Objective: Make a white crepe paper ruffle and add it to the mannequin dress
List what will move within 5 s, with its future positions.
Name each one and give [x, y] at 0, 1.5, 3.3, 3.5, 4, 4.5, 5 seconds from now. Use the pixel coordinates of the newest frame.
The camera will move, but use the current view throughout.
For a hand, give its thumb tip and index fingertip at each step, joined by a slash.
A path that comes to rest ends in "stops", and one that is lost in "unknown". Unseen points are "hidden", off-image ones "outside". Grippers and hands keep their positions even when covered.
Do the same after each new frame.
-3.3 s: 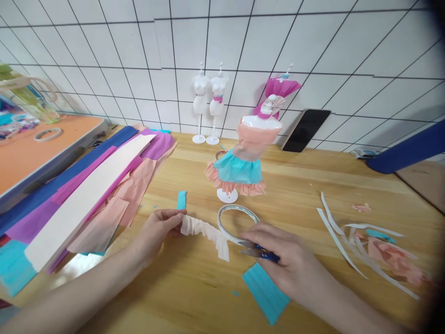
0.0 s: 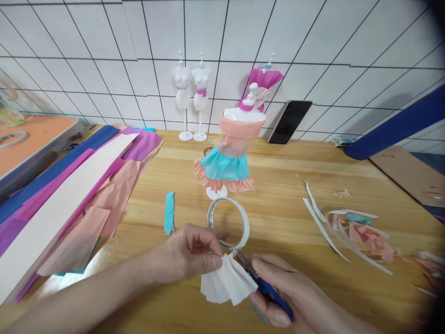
white crepe paper ruffle: [227, 281] [227, 288] [213, 306] [210, 318] [212, 303] [215, 281] [225, 278]
blue thread snips: [264, 288] [256, 287] [237, 279] stops
white tape roll: [229, 224] [229, 228] [217, 229] [225, 238] [248, 221] [254, 225] [239, 238]
left hand: [227, 262]/[222, 268] [226, 269]/[221, 273] [213, 289]/[214, 292] [215, 304]/[216, 310] [213, 285]/[211, 288] [216, 263]/[211, 264] [223, 259]/[222, 267]

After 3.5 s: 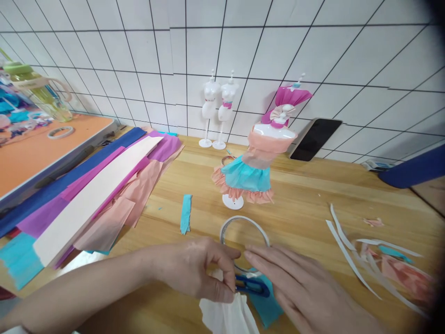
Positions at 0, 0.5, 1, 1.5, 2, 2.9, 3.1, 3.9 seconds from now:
white crepe paper ruffle: [228, 315] [231, 301] [234, 282] [243, 282] [242, 284] [246, 277] [248, 288] [248, 240]
white tape roll: [245, 243] [266, 233] [272, 239] [256, 248] [265, 240] stops
left hand: [233, 303]/[234, 309] [232, 284]/[230, 287] [236, 265]/[230, 266] [241, 264]/[240, 271] [241, 267]/[237, 274] [238, 263]/[241, 270] [229, 256]/[247, 254] [235, 228]/[227, 225]
right hand: [285, 281]/[250, 263] [303, 262]/[267, 244] [314, 267]/[267, 243] [280, 264]/[268, 273] [286, 243]/[269, 234] [260, 266]/[264, 286] [258, 274]/[261, 296] [279, 235]/[287, 248]

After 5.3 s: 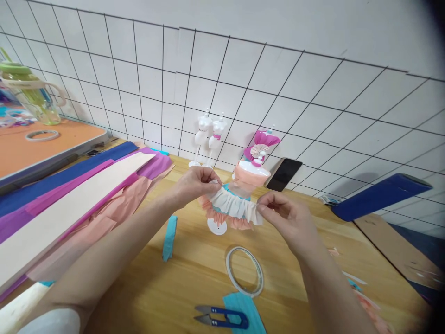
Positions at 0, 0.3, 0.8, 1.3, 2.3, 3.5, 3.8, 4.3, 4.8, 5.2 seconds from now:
white crepe paper ruffle: [235, 205] [235, 205] [235, 207] [235, 209] [236, 206] [229, 219] [227, 218] [230, 222] [234, 246] [230, 258]
left hand: [220, 189]/[218, 189] [222, 189]/[219, 189] [223, 189]/[222, 189] [222, 191]/[222, 191] [223, 187]/[222, 188] [215, 197]/[215, 200] [211, 198]/[214, 202] [210, 205]/[212, 210] [211, 220]/[212, 213] [212, 226]/[208, 235]
right hand: [258, 206]/[262, 213] [257, 204]/[262, 211] [255, 201]/[261, 208] [255, 199]/[259, 209] [258, 197]/[260, 207] [251, 219]/[256, 226] [248, 218]/[253, 226] [252, 219]/[257, 228] [260, 243]/[268, 256] [250, 254]/[255, 267]

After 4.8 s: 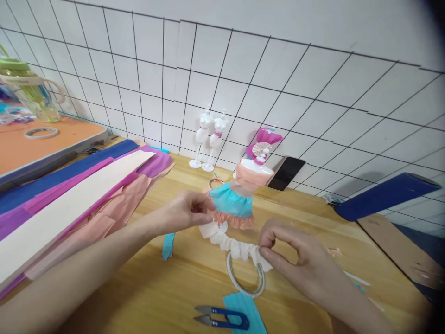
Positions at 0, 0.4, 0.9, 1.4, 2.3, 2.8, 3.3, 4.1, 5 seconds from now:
white crepe paper ruffle: [235, 247] [232, 259] [223, 248] [223, 227] [226, 218] [226, 220] [218, 221] [220, 219] [222, 215]
left hand: [211, 219]/[213, 213] [213, 225]/[209, 234] [199, 216]/[211, 237] [213, 211]/[212, 210] [212, 200]/[210, 202] [212, 201]/[210, 202] [207, 198]/[208, 198] [207, 195]/[207, 195] [211, 192]/[209, 193]
right hand: [263, 244]/[270, 257] [251, 255]/[257, 269] [246, 240]/[252, 251] [244, 232]/[246, 240] [248, 220]/[252, 227] [247, 221]/[250, 227] [238, 229]/[237, 232] [242, 232]/[242, 227] [244, 226]/[244, 224]

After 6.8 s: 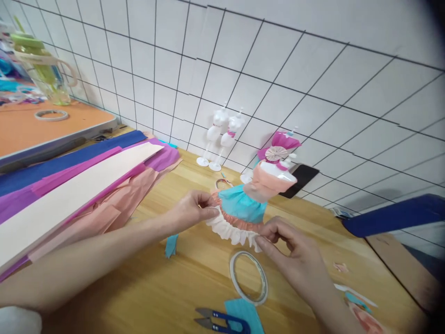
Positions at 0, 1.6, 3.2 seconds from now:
white crepe paper ruffle: [233, 232] hidden [377, 234]
mannequin in peach and teal dress: [250, 194] [248, 196] [231, 189]
left hand: [219, 211]/[213, 215] [217, 206]/[216, 215] [231, 218]/[227, 218]

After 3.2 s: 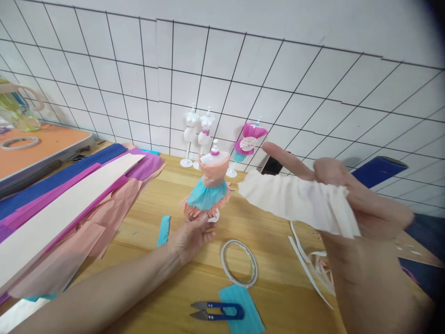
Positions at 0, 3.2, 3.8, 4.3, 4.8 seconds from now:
white crepe paper ruffle: [300, 201] [287, 198] [273, 174] [250, 167] [240, 174]
left hand: [211, 213]/[210, 213] [219, 142]/[212, 157] [228, 137]/[224, 146] [217, 139]/[225, 140] [208, 146]/[211, 146]
right hand: [350, 187]/[340, 194] [302, 179]/[309, 185] [294, 159]/[289, 164] [267, 153]/[269, 160] [250, 161]/[257, 166]

